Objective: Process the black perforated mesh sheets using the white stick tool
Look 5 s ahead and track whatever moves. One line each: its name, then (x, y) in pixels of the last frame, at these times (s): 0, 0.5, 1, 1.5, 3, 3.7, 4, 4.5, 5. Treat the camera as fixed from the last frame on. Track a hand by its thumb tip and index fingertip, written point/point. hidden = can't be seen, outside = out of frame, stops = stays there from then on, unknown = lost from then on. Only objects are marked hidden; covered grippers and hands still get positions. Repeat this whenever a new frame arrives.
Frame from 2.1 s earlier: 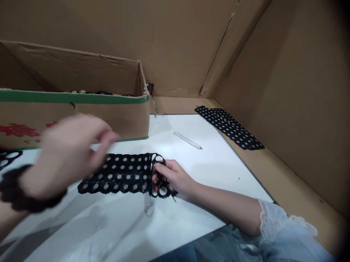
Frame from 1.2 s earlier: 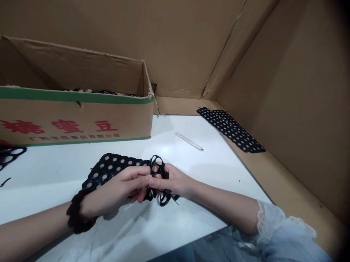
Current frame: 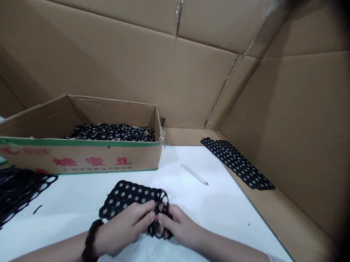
black perforated mesh sheet: (138, 204) (139, 206) (139, 212) (151, 206) (153, 196) (153, 195) (152, 195) (154, 196) (153, 199)
left hand: (157, 210)/(150, 224) (150, 208)/(149, 223) (131, 109)/(122, 112) (158, 228)/(142, 218) (164, 205)/(157, 216) (160, 213)/(154, 210) (160, 207)/(154, 213) (151, 196)/(147, 209) (124, 118)/(127, 112)
right hand: (154, 213)/(156, 222) (157, 212)/(157, 218) (159, 210)/(158, 217) (163, 201)/(162, 210) (164, 204)/(164, 204) (160, 207)/(164, 210) stops

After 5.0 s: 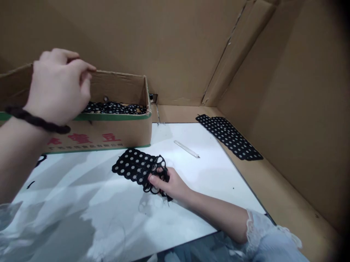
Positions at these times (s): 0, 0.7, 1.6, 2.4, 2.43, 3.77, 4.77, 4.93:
black perforated mesh sheet: (142, 170) (138, 188) (132, 183) (126, 181) (126, 181) (125, 182) (129, 182) (128, 183)
left hand: (94, 81)/(101, 76) (136, 168)/(140, 171) (136, 172)/(145, 172) (145, 180)/(141, 180) (145, 179)/(141, 180) (145, 177)/(141, 183) unknown
right hand: (149, 178)/(152, 180) (154, 184)/(153, 181) (158, 172)/(150, 163) (149, 176)/(148, 178) (149, 176)/(148, 178) (145, 177)/(144, 179) (149, 174)/(153, 180) (144, 184)/(151, 183)

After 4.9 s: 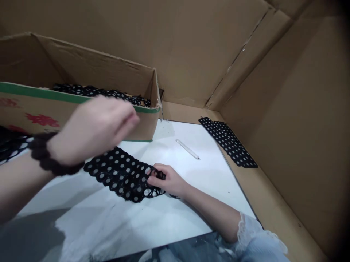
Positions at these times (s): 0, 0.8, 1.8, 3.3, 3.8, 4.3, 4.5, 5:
black perforated mesh sheet: (129, 177) (126, 171) (128, 176) (136, 174) (128, 180) (132, 180) (135, 179) (140, 179)
left hand: (135, 121)/(129, 120) (147, 180)/(135, 186) (115, 72)/(98, 78) (128, 175)/(124, 180) unknown
right hand: (146, 179)/(152, 179) (146, 180)/(149, 186) (150, 181)/(146, 185) (142, 187)/(145, 190) (144, 194)/(142, 197) (143, 189)/(138, 195) (143, 188)/(137, 192) (144, 180)/(144, 186)

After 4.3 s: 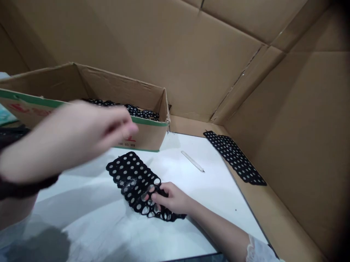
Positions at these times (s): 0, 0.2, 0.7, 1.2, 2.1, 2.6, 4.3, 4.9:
black perforated mesh sheet: (141, 187) (143, 185) (148, 186) (150, 184) (151, 183) (154, 185) (159, 187) (155, 190)
left hand: (125, 137)/(121, 135) (138, 206)/(126, 202) (141, 203)/(137, 195) (146, 196)/(140, 193) (148, 187)/(140, 190) (148, 189)/(143, 193) (150, 185)/(144, 178) (141, 177)/(141, 176)
right hand: (151, 196)/(144, 203) (150, 194)/(144, 200) (152, 187)/(151, 193) (153, 190)/(151, 189) (152, 189)/(151, 191) (151, 192)/(146, 191) (156, 193)/(151, 187) (159, 181)/(157, 186)

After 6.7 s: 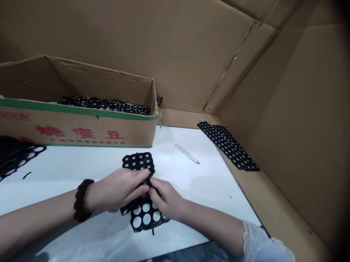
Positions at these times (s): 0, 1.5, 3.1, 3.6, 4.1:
black perforated mesh sheet: (142, 194) (143, 192) (147, 198) (147, 197) (150, 198)
left hand: (148, 184)/(141, 187) (126, 182)/(121, 173) unknown
right hand: (150, 190)/(154, 195) (154, 175)/(149, 176) (150, 179)/(146, 185) (148, 179)/(147, 183) (154, 170)/(154, 177)

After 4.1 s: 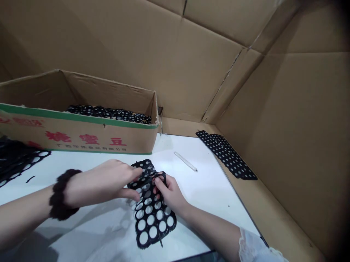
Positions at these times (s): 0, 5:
right hand: (153, 176)/(153, 183) (239, 159)/(242, 157)

